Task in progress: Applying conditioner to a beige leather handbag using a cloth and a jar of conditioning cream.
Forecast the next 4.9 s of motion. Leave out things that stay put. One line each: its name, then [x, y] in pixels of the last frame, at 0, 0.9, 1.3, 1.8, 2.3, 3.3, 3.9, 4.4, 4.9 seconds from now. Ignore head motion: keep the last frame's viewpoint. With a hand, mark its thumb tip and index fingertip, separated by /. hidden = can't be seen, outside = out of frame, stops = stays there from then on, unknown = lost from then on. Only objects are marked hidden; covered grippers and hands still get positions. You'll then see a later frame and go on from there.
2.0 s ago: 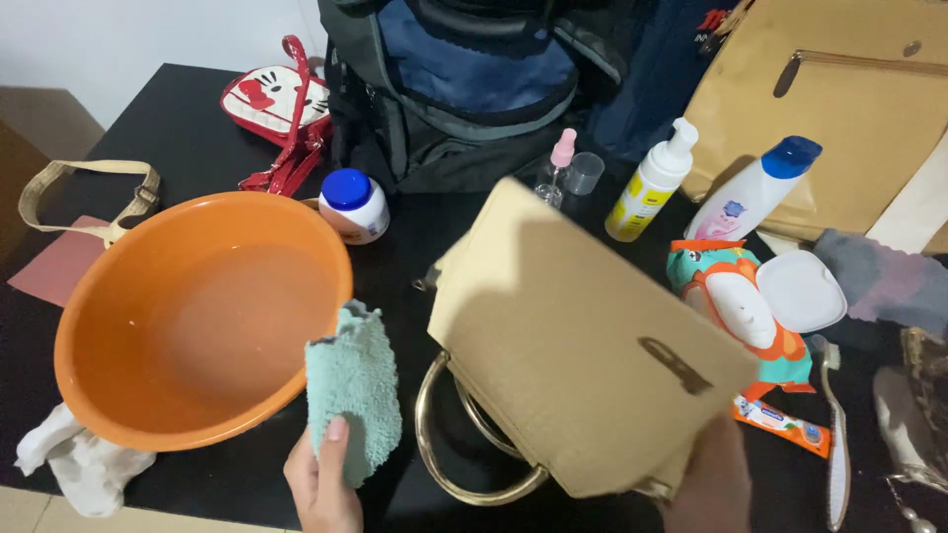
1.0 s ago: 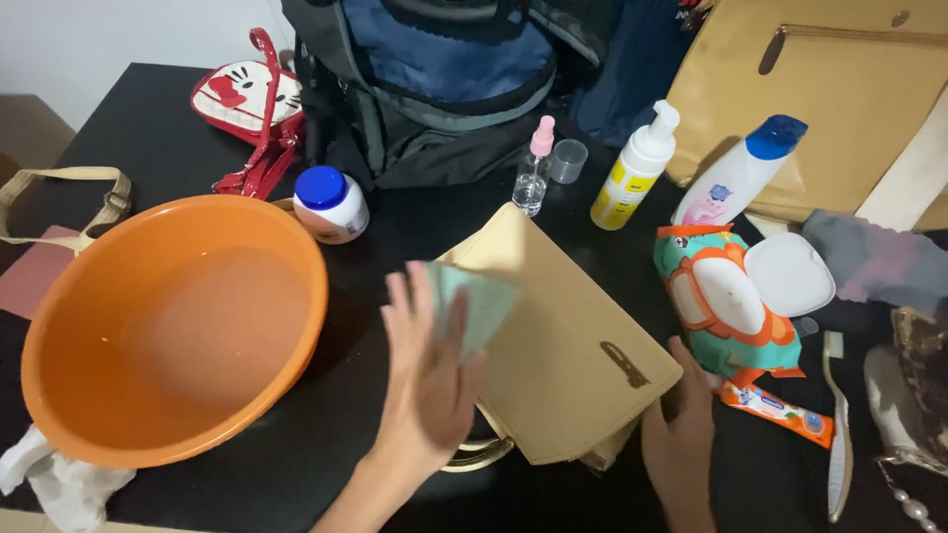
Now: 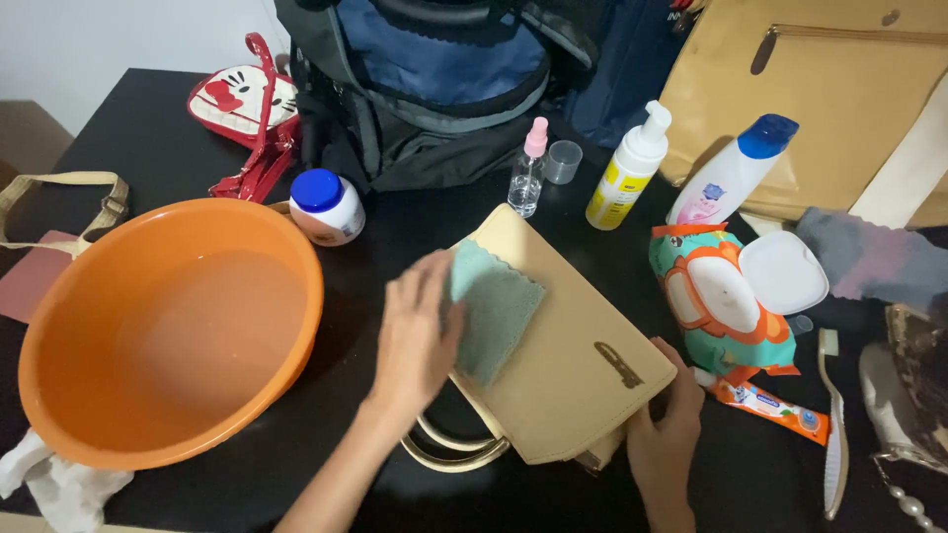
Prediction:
beige leather handbag with gold ring handles: [548, 338] [479, 305] [514, 321] [508, 321] [517, 326] [512, 319] [514, 318] stops
teal cleaning cloth: [492, 308] [566, 390] [521, 341] [570, 348] [520, 293] [549, 383] [539, 404] [521, 389] [521, 391]
left hand: [463, 308]/[452, 255] [511, 272]/[520, 278] [522, 342]/[521, 285] [590, 420]/[618, 364] [536, 350]/[568, 324] [575, 491]/[594, 396] [574, 517]/[578, 409] [564, 489]/[535, 361] [543, 484]/[546, 379]
right hand: [632, 383]/[658, 345] [595, 383]/[631, 345] [587, 386]/[639, 338] [600, 384]/[636, 345] [596, 381]/[630, 338] [614, 383]/[632, 346] [598, 388]/[630, 343] [599, 381]/[631, 340] [598, 380]/[631, 339]

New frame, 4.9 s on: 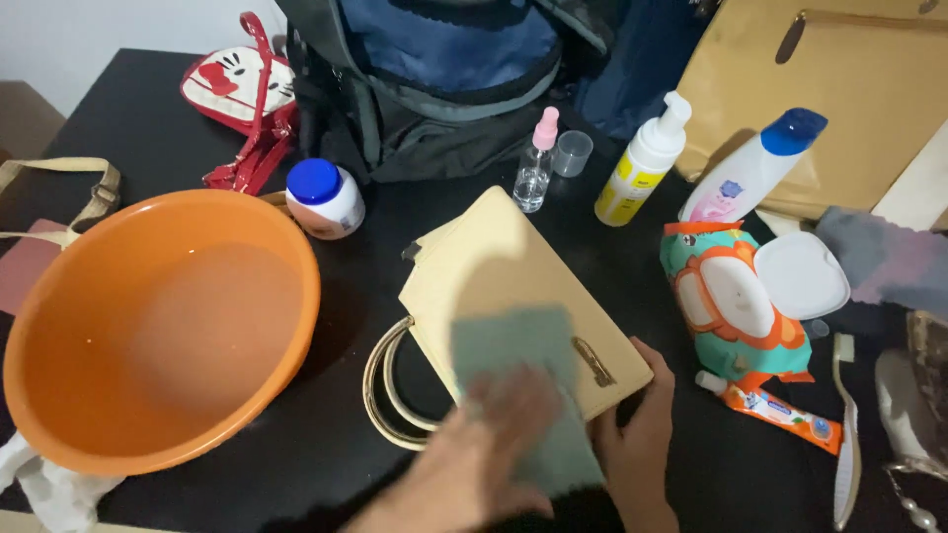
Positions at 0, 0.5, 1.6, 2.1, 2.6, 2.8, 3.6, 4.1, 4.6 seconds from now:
teal cleaning cloth: [526, 397] [481, 305] [547, 310] [552, 377] [479, 364] [498, 409] [538, 403] [514, 337] [550, 374]
left hand: [547, 494]/[552, 384] [508, 365]/[502, 294] [546, 358]/[568, 295] [546, 438]/[579, 385] [498, 411]/[495, 348] [525, 462]/[497, 379] [583, 507]/[550, 378] [578, 467]/[557, 338] [573, 505]/[583, 369]
right hand: [605, 384]/[641, 342] [606, 386]/[639, 342] [594, 391]/[632, 345] [593, 393]/[634, 344] [601, 388]/[634, 346] [602, 386]/[632, 345] [601, 388]/[635, 345] [605, 409]/[633, 349] [599, 398]/[633, 345]

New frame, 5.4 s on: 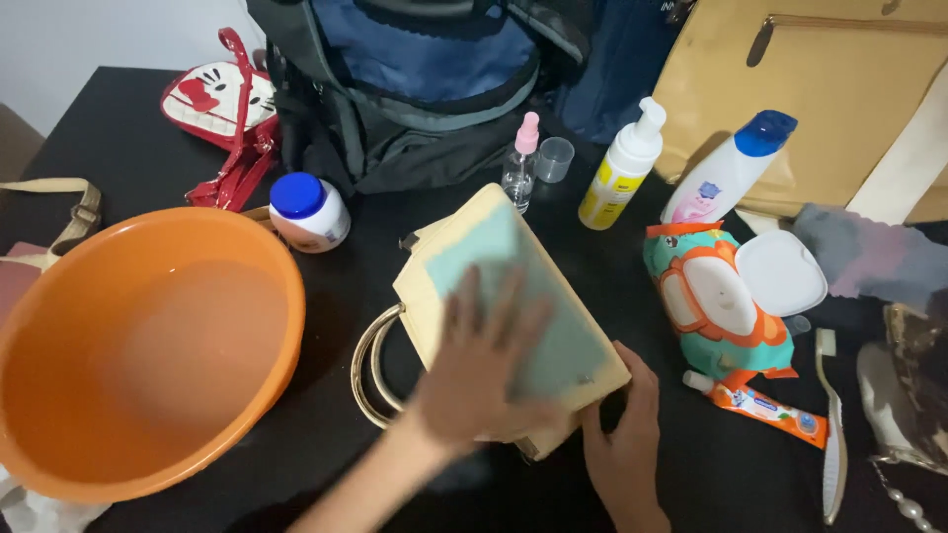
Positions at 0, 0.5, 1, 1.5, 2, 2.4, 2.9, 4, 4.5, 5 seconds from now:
teal cleaning cloth: [515, 306] [566, 357] [540, 324] [446, 312] [548, 444] [657, 435] [679, 403] [680, 410] [785, 384] [646, 323]
left hand: [560, 426]/[564, 308] [575, 477]/[596, 350] [553, 424]/[574, 321] [486, 367]/[455, 292] [529, 491]/[552, 451] [537, 486]/[545, 383] [586, 483]/[567, 395] [488, 299]/[481, 263] [492, 389]/[481, 383] [466, 439]/[447, 377]
right hand: [596, 405]/[619, 349] [589, 402]/[622, 347] [590, 396]/[622, 345] [589, 390]/[619, 344] [646, 424]/[656, 384] [634, 437]/[636, 402] [642, 392]/[632, 366] [635, 391]/[631, 364] [721, 377]/[721, 352] [647, 360]/[633, 340]

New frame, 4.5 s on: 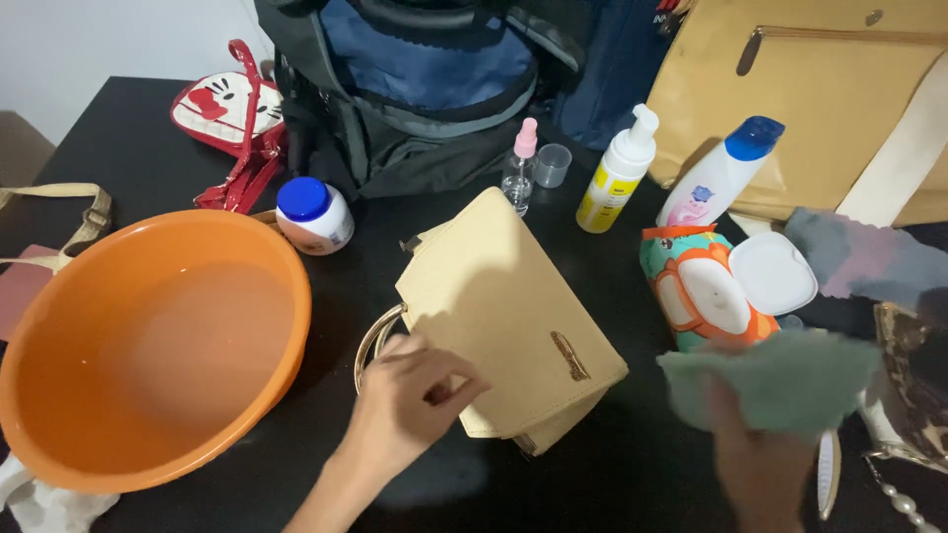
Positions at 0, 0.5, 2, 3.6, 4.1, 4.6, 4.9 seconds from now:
beige leather handbag with gold ring handles: [507, 315] [504, 317] [506, 296] [494, 308] stops
teal cleaning cloth: [770, 382] [638, 327] [691, 184] [882, 244] [828, 173] [778, 107] [729, 160]
left hand: [489, 388]/[478, 381] [464, 440]/[446, 378] [554, 417]/[532, 377] [485, 344]/[475, 356] [483, 339]/[474, 352] stops
right hand: [710, 376]/[710, 352] [641, 362]/[627, 343] [671, 222]/[705, 182] [878, 256]/[902, 247] unknown

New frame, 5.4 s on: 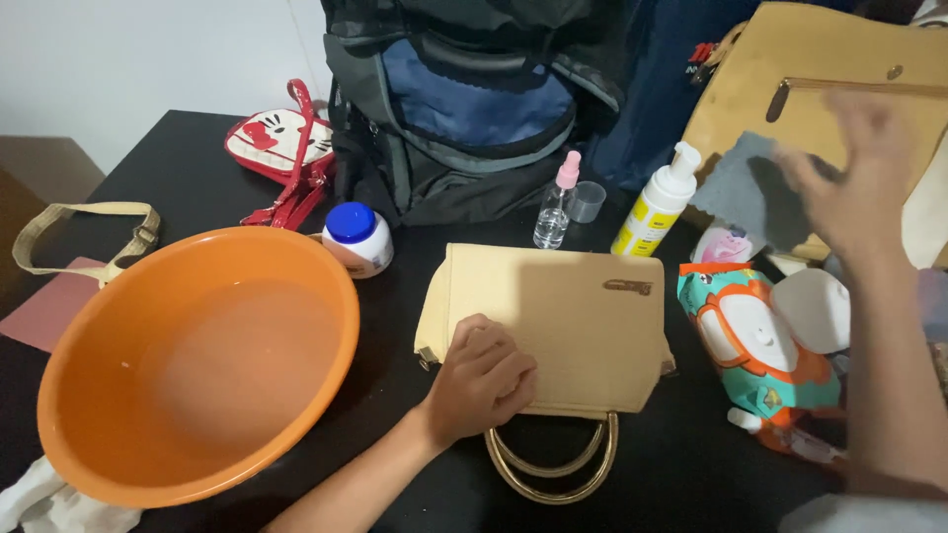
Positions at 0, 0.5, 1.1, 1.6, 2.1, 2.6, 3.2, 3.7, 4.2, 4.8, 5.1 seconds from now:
beige leather handbag with gold ring handles: [547, 329] [547, 329] [547, 329] [549, 325] [542, 306] [544, 303] [537, 268] [546, 269] stops
white cream jar: [358, 247] [358, 247] [358, 247] [358, 247] [369, 234] [439, 194] [518, 275] [570, 371] [564, 394] [574, 375] [574, 378]
blue jar lid: [350, 222] [350, 222] [350, 222] [350, 222] [356, 220] [411, 173] [496, 255] [566, 354] [567, 385] [572, 365] [565, 368]
left hand: [532, 363]/[524, 374] [531, 364]/[521, 374] [521, 349]/[514, 360] [393, 236]/[366, 184] [389, 227]/[356, 199] [447, 186]/[409, 160] [529, 290]/[476, 253] [579, 421]/[550, 345] [581, 428]/[562, 358] [570, 403]/[533, 319] [582, 414]/[557, 338]
right hand: [776, 150]/[816, 107] [701, 143]/[711, 103] unknown

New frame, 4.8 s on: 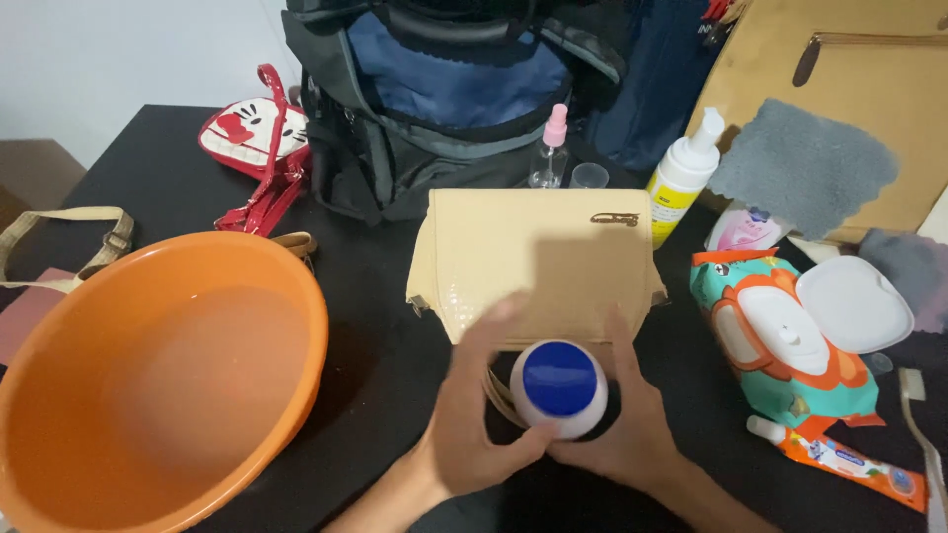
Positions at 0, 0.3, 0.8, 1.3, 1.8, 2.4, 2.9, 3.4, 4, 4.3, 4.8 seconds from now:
white cream jar: [558, 391] [559, 393] [563, 395] [575, 407] [597, 371] [589, 377] [570, 395] [533, 392] stops
blue jar lid: [558, 378] [546, 386] [540, 393] [539, 396] [472, 330] [432, 352] [404, 367] stops
left hand: [554, 423]/[513, 325] [571, 432]/[544, 344] [566, 435]/[558, 350] [558, 432]/[564, 352] [505, 365]/[463, 315] [442, 395]/[426, 356] [604, 412]/[604, 363] [563, 452]/[527, 339] [547, 444]/[520, 341] [547, 446]/[514, 344] [550, 429]/[524, 349]
right hand: [544, 442]/[619, 311] [542, 441]/[589, 339] [544, 445]/[571, 348] [542, 447]/[577, 355] [558, 420]/[616, 334] [554, 427]/[615, 333] [547, 439]/[599, 357] [617, 394]/[615, 367] [561, 447]/[582, 405] [560, 453]/[569, 410] [559, 461]/[559, 424]

